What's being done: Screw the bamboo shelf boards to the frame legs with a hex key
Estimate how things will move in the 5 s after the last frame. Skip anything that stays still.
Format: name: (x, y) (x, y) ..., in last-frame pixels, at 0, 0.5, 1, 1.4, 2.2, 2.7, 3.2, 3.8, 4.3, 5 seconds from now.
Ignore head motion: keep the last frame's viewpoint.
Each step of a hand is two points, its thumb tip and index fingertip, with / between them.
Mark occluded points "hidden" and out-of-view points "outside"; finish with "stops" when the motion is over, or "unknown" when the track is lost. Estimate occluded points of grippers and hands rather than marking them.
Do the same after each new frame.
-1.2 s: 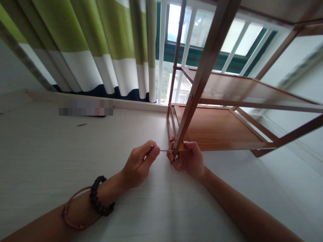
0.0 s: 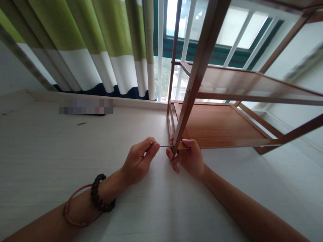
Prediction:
metal hex key: (160, 146) (161, 146) (163, 145) (164, 148) (167, 146) (164, 146) (168, 146) stops
left hand: (156, 147)/(154, 156) (159, 146)/(156, 156) (161, 141)/(154, 156) (162, 145)/(158, 159) (167, 140)/(159, 158) (167, 138)/(161, 156) (171, 142)/(166, 156) (172, 145)/(153, 159) (168, 141)/(148, 160) (173, 143)/(151, 153)

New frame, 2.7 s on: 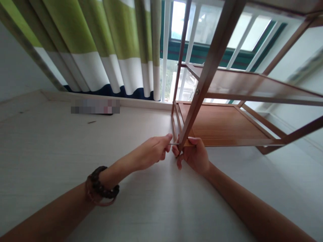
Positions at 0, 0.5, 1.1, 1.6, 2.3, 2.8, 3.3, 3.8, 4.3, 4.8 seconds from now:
left hand: (173, 136)/(168, 153) (177, 140)/(172, 153) (178, 142)/(160, 155) (174, 139)/(156, 156) (180, 140)/(159, 150) (170, 132)/(164, 151) (171, 147)/(165, 150) (168, 137)/(160, 159) (171, 138)/(162, 152) (170, 138)/(155, 155)
right hand: (189, 139)/(180, 140) (188, 139)/(180, 139) (188, 139)/(181, 140) (187, 139)/(180, 140) (186, 138)/(180, 141) (188, 139)/(180, 140) (187, 139)/(181, 140) (187, 138)/(181, 140) (187, 138)/(180, 141) (187, 138)/(175, 144)

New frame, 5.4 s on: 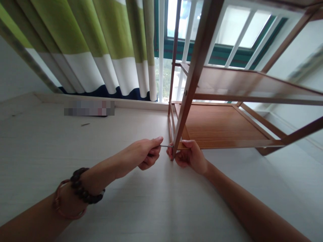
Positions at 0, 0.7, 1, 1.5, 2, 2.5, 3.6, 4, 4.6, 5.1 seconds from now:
left hand: (165, 138)/(152, 153) (165, 141)/(152, 158) (165, 150)/(155, 156) (165, 151)/(157, 154) (156, 142)/(144, 165) (162, 150)/(152, 153) (154, 137)/(153, 157) (159, 143)/(150, 155) (157, 148)/(152, 158) (160, 149)/(156, 153)

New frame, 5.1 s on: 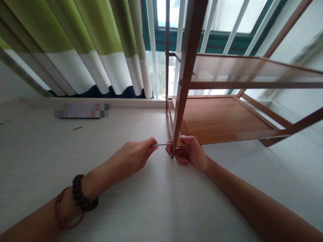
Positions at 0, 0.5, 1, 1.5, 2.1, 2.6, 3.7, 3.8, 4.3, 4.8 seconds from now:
left hand: (157, 149)/(154, 154) (154, 136)/(149, 155) (158, 139)/(150, 155) (161, 139)/(152, 153) (163, 141)/(150, 157) (157, 144)/(154, 156) (161, 137)/(148, 158) (162, 137)/(149, 156) (159, 142)/(155, 157) (161, 146)/(156, 156)

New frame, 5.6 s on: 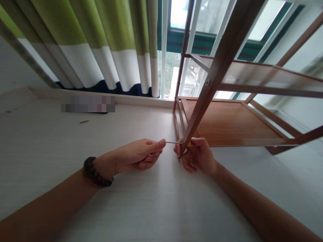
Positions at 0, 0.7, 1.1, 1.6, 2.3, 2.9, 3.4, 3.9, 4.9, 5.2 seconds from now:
left hand: (168, 142)/(155, 155) (165, 148)/(166, 151) (166, 146)/(168, 150) (164, 149)/(171, 143) (160, 148)/(170, 143) (165, 145)/(174, 143) (163, 148)/(173, 144) (168, 139)/(165, 151) (159, 137)/(158, 172) (167, 138)/(160, 158)

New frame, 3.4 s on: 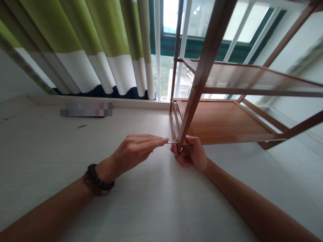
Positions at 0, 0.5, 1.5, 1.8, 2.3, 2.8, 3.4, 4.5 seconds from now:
left hand: (160, 148)/(169, 143) (164, 139)/(162, 150) (155, 138)/(156, 171) (163, 138)/(157, 157) (166, 146)/(162, 150) (160, 137)/(157, 152) (161, 139)/(157, 156) (162, 135)/(158, 154)
right hand: (186, 137)/(178, 150) (186, 136)/(178, 150) (186, 136)/(179, 150) (185, 136)/(178, 150) (186, 136)/(178, 150) (185, 138)/(174, 147) (181, 135)/(178, 150) (192, 133)/(172, 132)

